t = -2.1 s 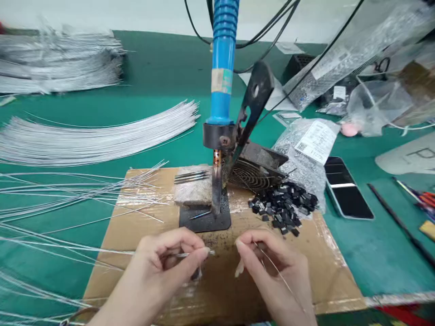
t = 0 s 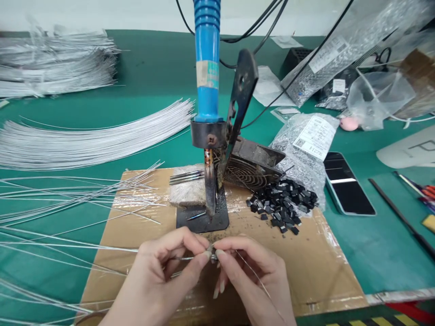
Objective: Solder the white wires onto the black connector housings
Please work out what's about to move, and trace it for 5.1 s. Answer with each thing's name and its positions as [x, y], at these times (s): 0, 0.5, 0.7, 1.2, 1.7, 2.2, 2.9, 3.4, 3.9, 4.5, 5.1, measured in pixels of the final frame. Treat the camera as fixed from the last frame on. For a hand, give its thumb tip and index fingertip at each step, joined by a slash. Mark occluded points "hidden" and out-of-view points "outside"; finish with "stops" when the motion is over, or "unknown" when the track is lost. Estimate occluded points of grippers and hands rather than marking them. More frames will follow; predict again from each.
pair of white wires: [112, 248] [111, 247] [111, 244] [113, 242] [114, 242] [114, 242] [114, 237] [114, 234] [115, 230] [110, 224] [107, 223]
black connector housing: [215, 256] [216, 256] [216, 255] [216, 255] [218, 255] [219, 252] [218, 238] [216, 232] [216, 228] [215, 222] [214, 222]
thin solder wire: [257, 277] [259, 279] [259, 278] [258, 276] [259, 277] [259, 278] [248, 258] [237, 251] [248, 271] [246, 261] [246, 262]
left hand: [210, 252]/[206, 265] [214, 252]/[206, 267] [212, 250]/[204, 267] [210, 252]/[207, 268] [213, 251]/[208, 266] [217, 252]/[210, 264] [210, 239]/[206, 249] [208, 233]/[205, 243] [208, 229]/[209, 238] [205, 221]/[206, 229] [204, 222]/[207, 230]
right hand: [217, 250]/[212, 254] [218, 249]/[212, 254] [218, 248]/[213, 255] [219, 248]/[213, 255] [220, 248]/[215, 253] [226, 243]/[214, 252] [249, 244]/[238, 236] [245, 241]/[242, 265] [231, 244]/[235, 261] [230, 236]/[235, 252] [231, 235]/[234, 254]

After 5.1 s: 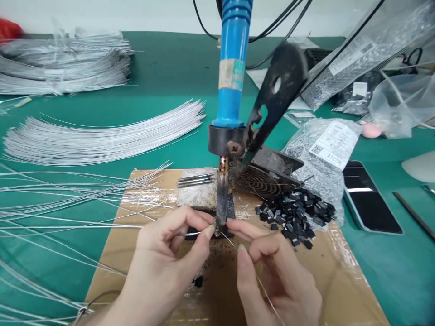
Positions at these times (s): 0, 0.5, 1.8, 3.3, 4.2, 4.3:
thin solder wire: [258, 279] [258, 281] [255, 280] [250, 284] stops

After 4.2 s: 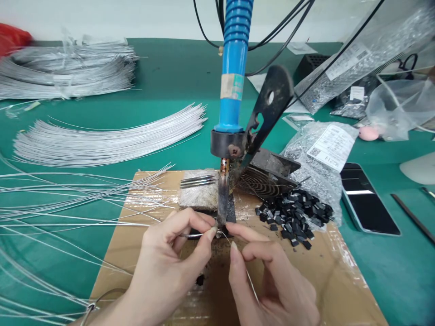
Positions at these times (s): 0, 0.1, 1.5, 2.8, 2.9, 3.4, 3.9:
pair of white wires: [117, 224] [117, 224] [116, 225] [115, 226] [115, 225] [115, 226] [75, 265]
black connector housing: [225, 232] [225, 232] [225, 233] [225, 233] [225, 233] [224, 234] [205, 272]
thin solder wire: [249, 280] [249, 280] [247, 280] [246, 280] [246, 280] [252, 282] [245, 292]
left hand: [212, 231]/[218, 241] [212, 231]/[218, 241] [212, 232]/[219, 244] [211, 232]/[218, 244] [211, 232]/[218, 246] [210, 231]/[215, 243] [188, 282]/[200, 273]
right hand: [240, 249]/[238, 267] [239, 249]/[238, 266] [239, 248]/[233, 260] [237, 248]/[231, 258] [238, 247]/[231, 257] [242, 248]/[238, 256] [215, 267]/[216, 284]

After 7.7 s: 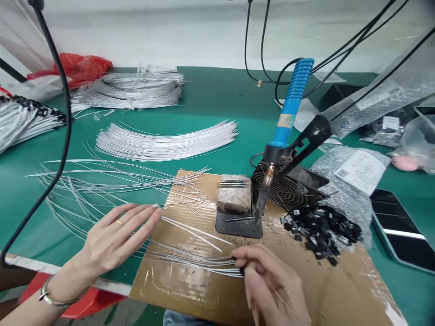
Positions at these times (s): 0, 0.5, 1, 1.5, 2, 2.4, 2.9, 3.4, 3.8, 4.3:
thin solder wire: hidden [261, 283] [261, 287] [349, 297] [340, 298] [342, 299] [339, 292] [294, 277] [291, 274] [287, 273]
pair of white wires: [133, 209] [140, 213] [145, 218] [162, 227] [168, 228] [169, 227] [173, 223] [178, 220] [179, 224] [185, 220]
black connector housing: hidden hidden hidden hidden [301, 238] [302, 238] [301, 243] [258, 245] [255, 244] [253, 245]
left hand: [147, 222]/[164, 217] [146, 233]/[168, 225] [187, 255]/[207, 239] [228, 251]/[227, 266] [236, 249]/[237, 259] [237, 248]/[236, 258] [239, 244]/[237, 256] [241, 242]/[240, 253] [242, 244]/[243, 252] [248, 242]/[248, 254]

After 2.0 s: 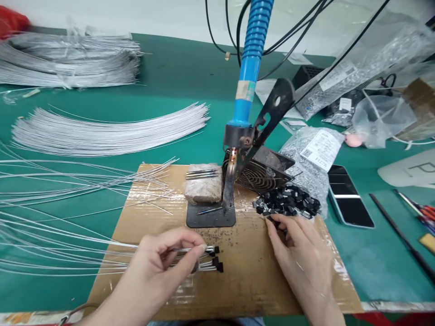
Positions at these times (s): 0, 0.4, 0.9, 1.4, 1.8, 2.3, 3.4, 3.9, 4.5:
thin solder wire: [301, 269] [303, 270] [300, 267] [260, 266] [258, 264] [254, 263] [268, 262] [256, 256] [254, 251]
pair of white wires: [114, 243] [116, 240] [121, 235] [127, 230] [129, 234] [134, 230] [136, 223] [140, 214] [141, 209]
black connector housing: [271, 220] [271, 220] [269, 226] [226, 239] [223, 238] [221, 240] [226, 228] [228, 218] [228, 214]
left hand: [204, 247]/[206, 256] [205, 246]/[205, 256] [207, 241]/[206, 253] [209, 238]/[209, 250] [210, 240]/[212, 249] [216, 238]/[216, 252] [217, 226]/[215, 235] [220, 218]/[220, 227] [219, 215]/[222, 221]
right hand: [270, 220]/[271, 218] [271, 223]/[272, 221] [272, 227]/[268, 226] [231, 236]/[222, 235] [228, 233]/[220, 233] [227, 238]/[217, 232] [260, 237]/[255, 232] [244, 232]/[249, 252] [240, 230]/[248, 250]

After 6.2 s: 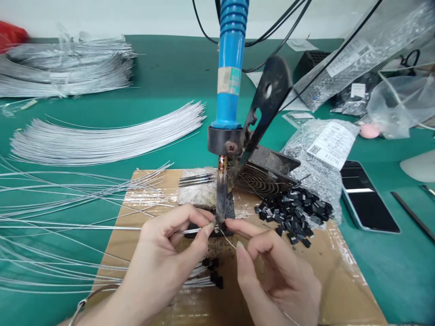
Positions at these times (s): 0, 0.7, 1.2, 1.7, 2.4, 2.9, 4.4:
pair of white wires: [117, 227] [115, 228] [115, 228] [112, 229] [111, 229] [110, 229] [108, 230]
right hand: [238, 247]/[246, 271] [238, 247]/[245, 272] [238, 247]/[243, 270] [238, 247]/[243, 271] [237, 248]/[243, 270] [237, 246]/[242, 269] [236, 248]/[237, 267]

